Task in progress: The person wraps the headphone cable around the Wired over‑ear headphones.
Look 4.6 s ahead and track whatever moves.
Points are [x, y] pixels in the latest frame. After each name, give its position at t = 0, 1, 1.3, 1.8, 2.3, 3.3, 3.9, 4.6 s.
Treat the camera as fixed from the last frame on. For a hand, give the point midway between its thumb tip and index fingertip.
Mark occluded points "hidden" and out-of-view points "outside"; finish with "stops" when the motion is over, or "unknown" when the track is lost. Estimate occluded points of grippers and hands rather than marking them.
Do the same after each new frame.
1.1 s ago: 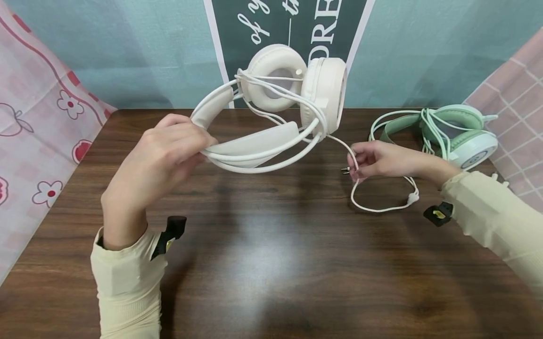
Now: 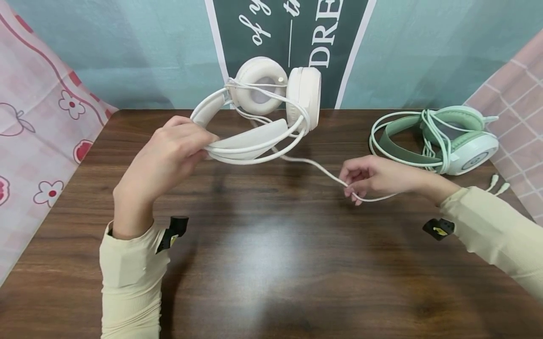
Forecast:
white wired over-ear headphones: [260, 109] [252, 120] [256, 125] [268, 140] [288, 157] [323, 197] [336, 211] [354, 224]
left hand: [214, 148] [210, 154] [215, 157] [226, 171] [242, 186] [266, 220] [276, 230] [287, 239]
right hand: [353, 190] [371, 169] [377, 154] [373, 132] [361, 126] [362, 129] [356, 138] [347, 145]

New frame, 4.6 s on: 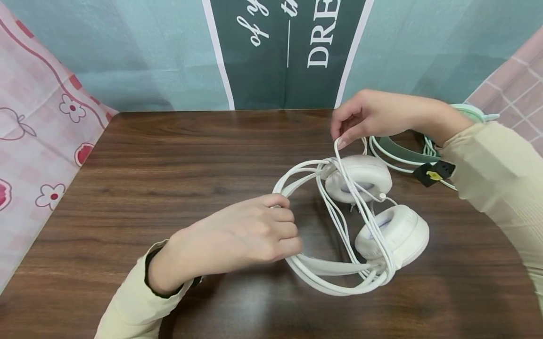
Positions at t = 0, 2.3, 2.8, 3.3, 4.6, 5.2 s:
white wired over-ear headphones: [352, 224] [369, 195] [341, 157] [312, 131] [292, 118] [292, 121]
left hand: [285, 240] [273, 223] [257, 188] [245, 167] [245, 153] [248, 152]

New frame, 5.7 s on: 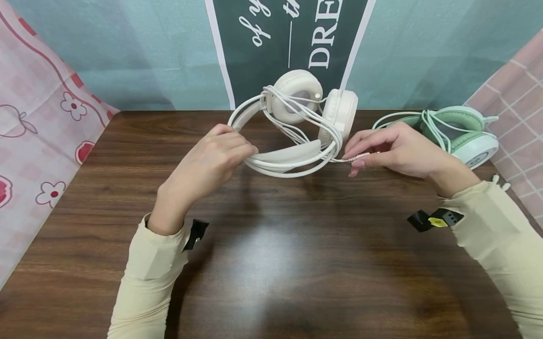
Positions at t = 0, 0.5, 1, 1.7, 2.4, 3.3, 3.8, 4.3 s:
white wired over-ear headphones: [295, 123] [293, 127] [297, 132] [297, 142] [299, 158] [297, 158] stops
left hand: [252, 154] [251, 157] [255, 163] [262, 171] [259, 185] [268, 179] [261, 184] [261, 179]
right hand: [359, 162] [361, 154] [358, 144] [355, 135] [351, 147] [345, 153] [339, 150] [337, 151]

